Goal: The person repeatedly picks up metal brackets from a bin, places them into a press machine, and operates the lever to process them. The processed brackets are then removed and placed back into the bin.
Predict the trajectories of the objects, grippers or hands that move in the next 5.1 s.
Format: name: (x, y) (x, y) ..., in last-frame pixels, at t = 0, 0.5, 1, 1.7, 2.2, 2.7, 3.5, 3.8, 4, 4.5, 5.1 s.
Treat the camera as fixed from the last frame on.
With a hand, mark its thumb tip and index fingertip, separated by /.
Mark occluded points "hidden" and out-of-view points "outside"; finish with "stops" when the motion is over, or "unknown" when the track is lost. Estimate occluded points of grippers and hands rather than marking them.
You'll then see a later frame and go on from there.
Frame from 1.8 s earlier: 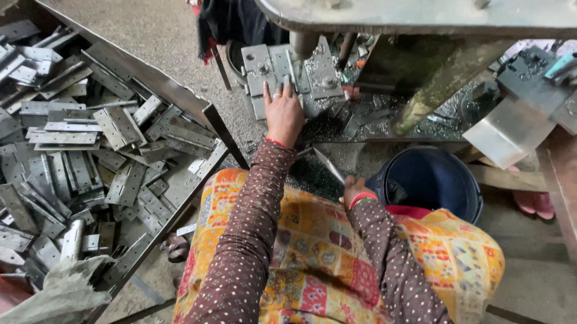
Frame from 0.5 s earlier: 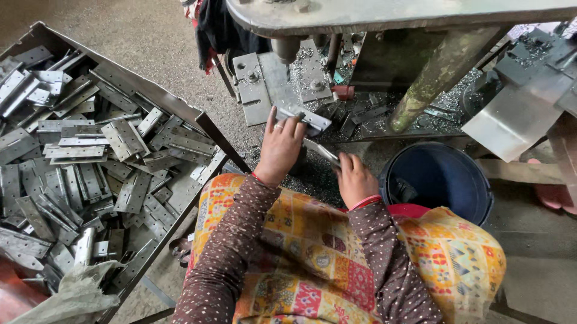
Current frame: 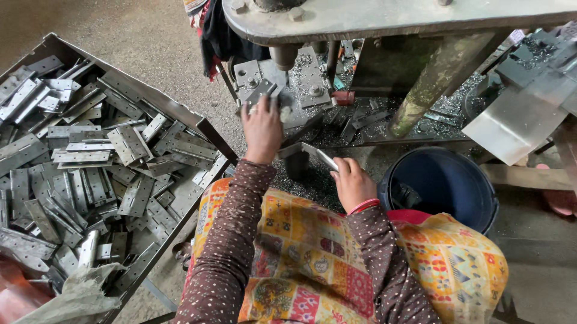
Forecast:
steel press lever handle: (326, 159) (325, 159) (324, 171) (326, 175) (327, 164) (325, 160) (329, 160) (329, 158) (331, 159) (330, 164) (327, 164)
steel hinge bracket: (261, 95) (263, 97) (280, 101) (277, 90) (276, 82) (271, 76) (273, 67) stops
steel hinge bracket: hidden hidden hidden hidden hidden hidden (156, 160) (159, 155) (161, 155) (179, 112) (276, 112)
left hand: (274, 115)/(273, 100) (268, 114)/(259, 99) (286, 121)/(278, 108) (279, 113)/(276, 102) (279, 106)/(279, 100) (274, 108)/(275, 100) (185, 146)/(180, 132) (185, 152)/(187, 139) (190, 149)/(190, 146) (184, 134)/(176, 123) (284, 137)/(275, 115)
right hand: (332, 172)/(337, 158) (330, 172)/(335, 159) (342, 195)/(349, 182) (342, 195)/(345, 182) (332, 192)/(350, 179) (330, 189)/(347, 172) (336, 173)/(342, 163) (336, 170)/(342, 162) (336, 170)/(342, 163) (334, 175)/(341, 164) (332, 175)/(338, 163)

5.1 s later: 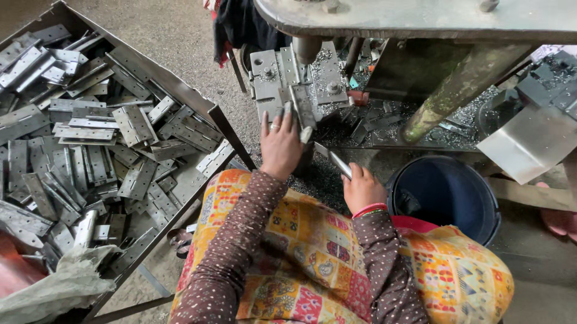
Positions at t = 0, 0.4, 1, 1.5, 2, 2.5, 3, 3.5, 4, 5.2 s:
steel hinge bracket: (294, 106) (297, 98) (295, 91) (294, 85) (292, 87) (294, 76) (291, 73) (290, 72) (291, 65) (280, 92)
left hand: (298, 133)/(290, 109) (307, 122)/(296, 104) (296, 118)/(293, 104) (297, 113)/(294, 104) (295, 114)/(293, 106) (296, 102)/(295, 99) (293, 101)/(292, 97) (289, 99)/(290, 97) (288, 92)/(290, 90) (275, 104)/(269, 83)
right hand: (344, 175)/(352, 163) (345, 176)/(353, 163) (341, 195)/(358, 179) (342, 202)/(353, 186) (336, 205)/(353, 182) (337, 197)/(355, 178) (335, 195)/(353, 175) (337, 191)/(355, 172) (338, 206)/(354, 182) (346, 175)/(354, 161)

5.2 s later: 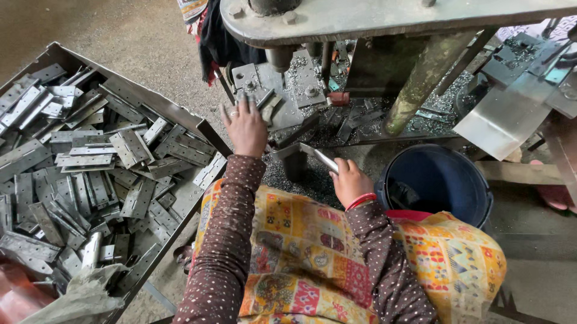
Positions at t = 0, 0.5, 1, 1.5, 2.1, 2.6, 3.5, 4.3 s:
steel press lever handle: (325, 160) (325, 161) (323, 170) (322, 177) (322, 172) (323, 176) (330, 159) (330, 166)
steel hinge bracket: (261, 103) (279, 102) (274, 105) (269, 97) (269, 82) (267, 78) (266, 69) (266, 69)
steel hinge bracket: hidden hidden hidden hidden hidden hidden (169, 167) (279, 117)
left hand: (258, 114)/(251, 95) (290, 120)/(280, 109) (277, 122)/(275, 108) (273, 121)/(272, 112) (273, 110)/(273, 101) (273, 100)/(272, 96) (161, 164)/(163, 162) (268, 136)/(262, 124)
right hand: (331, 174)/(337, 160) (332, 176)/(337, 162) (330, 194)/(343, 179) (329, 208)/(341, 188) (328, 204)/(341, 183) (333, 207)/(346, 187) (335, 171)/(341, 164) (336, 179)/(341, 168)

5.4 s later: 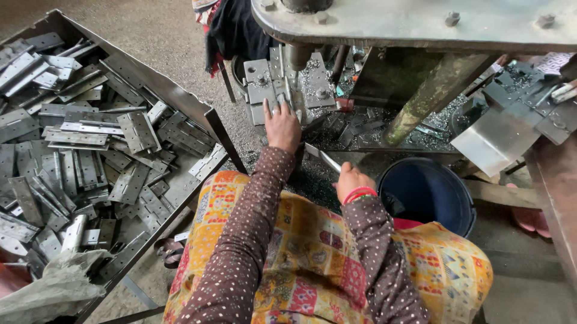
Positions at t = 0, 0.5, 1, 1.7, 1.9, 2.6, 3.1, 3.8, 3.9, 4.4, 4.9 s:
steel press lever handle: (330, 161) (328, 169) (328, 176) (328, 173) (331, 164) (334, 164) (334, 164) (329, 175) (329, 173) (331, 170) (329, 167)
steel hinge bracket: (288, 95) (286, 91) (286, 81) (282, 72) (286, 86) (289, 87) (283, 98) (293, 101) (291, 96) (288, 91) (285, 90)
left hand: (291, 117)/(288, 108) (290, 112)/(290, 107) (288, 109)/(288, 107) (282, 94)/(283, 98) (291, 113)/(291, 108) (297, 91)/(297, 83) (272, 115)/(270, 100) (300, 124)/(293, 112) (299, 126)/(293, 112) (288, 108)/(288, 99) (291, 111)/(287, 102)
right hand: (337, 185)/(348, 175) (335, 195)/(350, 179) (337, 207)/(348, 191) (334, 202)/(346, 184) (337, 184)/(348, 175) (340, 177)/(349, 166) (340, 177)/(348, 167) (343, 194)/(350, 187) (341, 202)/(348, 187) (337, 193)/(349, 182) (339, 175)/(351, 183)

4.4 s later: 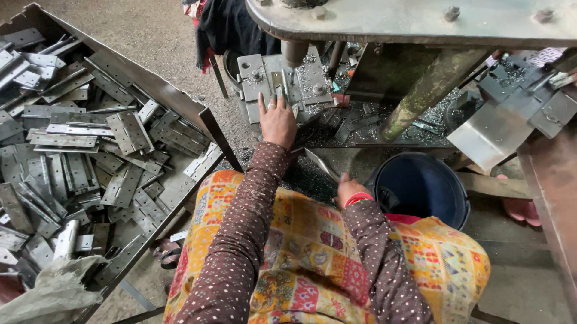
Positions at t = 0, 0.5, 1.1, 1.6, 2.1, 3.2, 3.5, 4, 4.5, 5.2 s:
steel hinge bracket: (284, 87) (280, 86) (281, 78) (280, 73) (277, 62) stops
steel hinge bracket: hidden hidden hidden hidden hidden (193, 129) (169, 128) (272, 100) (285, 95) (283, 93)
left hand: (284, 104)/(284, 96) (287, 108)/(283, 99) (286, 99)/(285, 89) (285, 104)/(286, 98) (278, 101)/(277, 96) (186, 131)/(189, 126) (170, 137)/(160, 122) (280, 120)/(264, 100) (292, 116)/(285, 102) (285, 113)/(282, 105)
right hand: (333, 190)/(345, 179) (335, 172)/(347, 180) (331, 191)/(343, 174) (333, 187)/(347, 173) (331, 189)/(343, 177) (334, 169)/(342, 162) (333, 172)/(340, 164) (333, 175)/(340, 164) (336, 178)/(341, 171) (336, 193)/(341, 185)

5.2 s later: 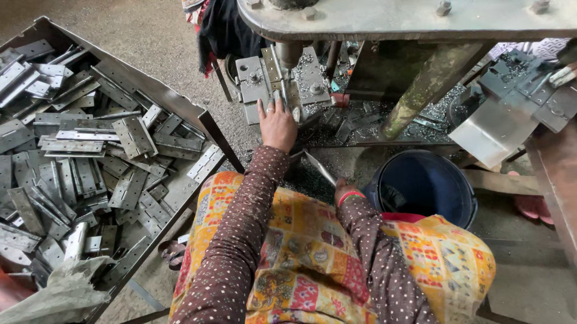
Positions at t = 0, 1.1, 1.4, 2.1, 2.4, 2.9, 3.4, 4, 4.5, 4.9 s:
steel press lever handle: (325, 172) (326, 157) (325, 173) (327, 168) (328, 161) (325, 152) (324, 154) (325, 153) (326, 156) (327, 169)
steel hinge bracket: (283, 94) (281, 81) (281, 83) (283, 79) (279, 72) (277, 71) (286, 113) (272, 101) (285, 95) (287, 95)
left hand: (286, 114)/(283, 106) (287, 109)/(286, 108) (287, 108)/(287, 106) (283, 107)/(284, 104) (281, 96)/(282, 99) (283, 98)/(283, 98) (292, 122)/(292, 113) (262, 113)/(256, 101) (292, 118)/(283, 99) (293, 119)/(286, 107)
right hand: (340, 193)/(345, 184) (335, 181)/(345, 169) (342, 176)/(351, 183) (334, 199)/(346, 180) (337, 189)/(347, 170) (331, 172)/(341, 159) (342, 166)/(340, 157) (335, 168)/(340, 161) (337, 170)/(342, 163) (332, 198)/(342, 178)

